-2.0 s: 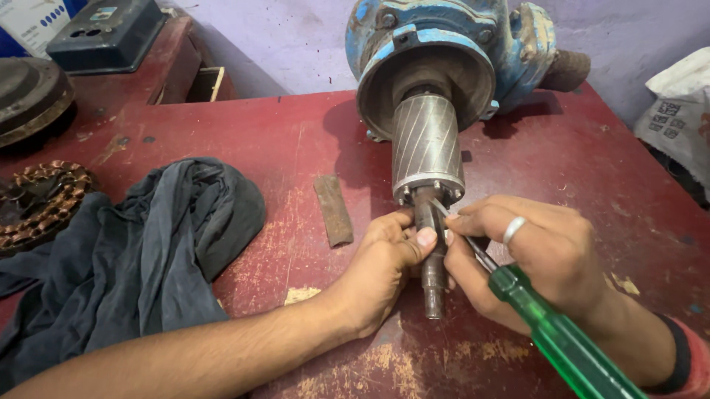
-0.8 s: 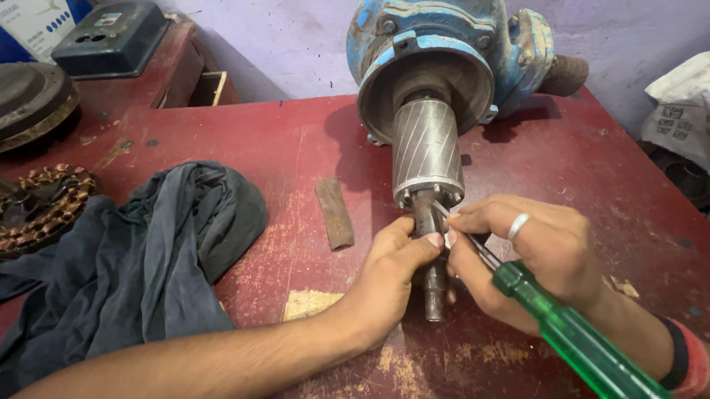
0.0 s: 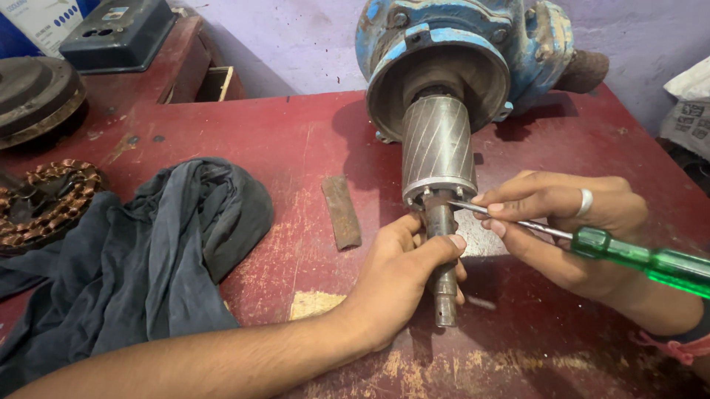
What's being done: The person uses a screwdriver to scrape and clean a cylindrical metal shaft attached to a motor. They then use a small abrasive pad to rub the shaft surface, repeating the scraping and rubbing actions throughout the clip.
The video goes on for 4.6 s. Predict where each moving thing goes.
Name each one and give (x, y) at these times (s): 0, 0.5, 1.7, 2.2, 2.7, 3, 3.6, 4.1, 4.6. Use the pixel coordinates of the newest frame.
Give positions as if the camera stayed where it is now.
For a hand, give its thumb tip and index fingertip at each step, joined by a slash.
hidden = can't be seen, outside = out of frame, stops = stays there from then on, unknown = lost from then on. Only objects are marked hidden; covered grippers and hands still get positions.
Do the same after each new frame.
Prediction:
green-handled screwdriver: (616, 250) (608, 248) (609, 253) (596, 279) (577, 307) (575, 303) (567, 299) (576, 308) (566, 305)
left hand: (457, 242)/(454, 235) (452, 237)/(454, 236) (460, 241)/(458, 235) (461, 251)/(457, 233) (458, 248)/(439, 244) (458, 249)/(445, 222) (456, 237)/(459, 227) (458, 238)/(457, 228) (446, 231)/(460, 226)
right hand: (504, 221)/(497, 212) (493, 224)/(482, 214) (494, 233)/(489, 222) (483, 235)/(480, 219) (474, 240)/(482, 230) (477, 234)/(485, 226) (471, 234)/(483, 227) (478, 232)/(491, 228) (474, 237)/(483, 229)

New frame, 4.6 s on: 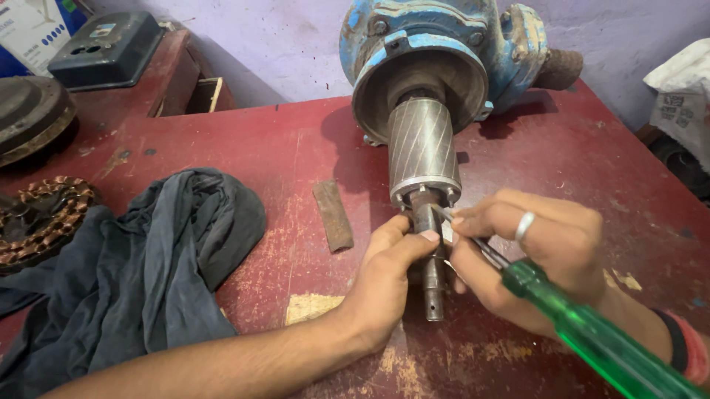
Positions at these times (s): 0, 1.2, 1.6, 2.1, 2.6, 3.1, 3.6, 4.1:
green-handled screwdriver: (545, 297) (552, 302) (545, 290) (547, 296) (553, 303) (549, 300) (554, 285) (555, 286)

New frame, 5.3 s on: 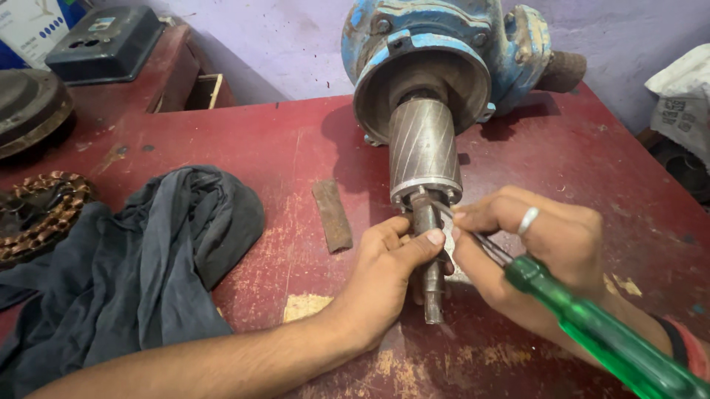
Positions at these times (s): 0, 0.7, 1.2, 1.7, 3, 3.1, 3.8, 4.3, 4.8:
green-handled screwdriver: (548, 293) (533, 308) (556, 290) (598, 222) (578, 228) (571, 229) (569, 232) (594, 232) (566, 236)
left hand: (439, 233)/(448, 231) (437, 235)/(442, 230) (432, 229)/(447, 225) (433, 231)/(443, 229) (437, 233)/(440, 243) (437, 232)/(440, 242) (446, 247)/(448, 236) (447, 246)/(441, 241) (445, 239)/(441, 234)
right hand: (460, 233)/(471, 225) (451, 242)/(462, 231) (463, 239)/(465, 227) (483, 220)/(478, 211) (470, 225)/(469, 216) (468, 229)/(465, 217) (467, 227)/(465, 216) (485, 222)/(479, 213) (463, 230)/(456, 215)

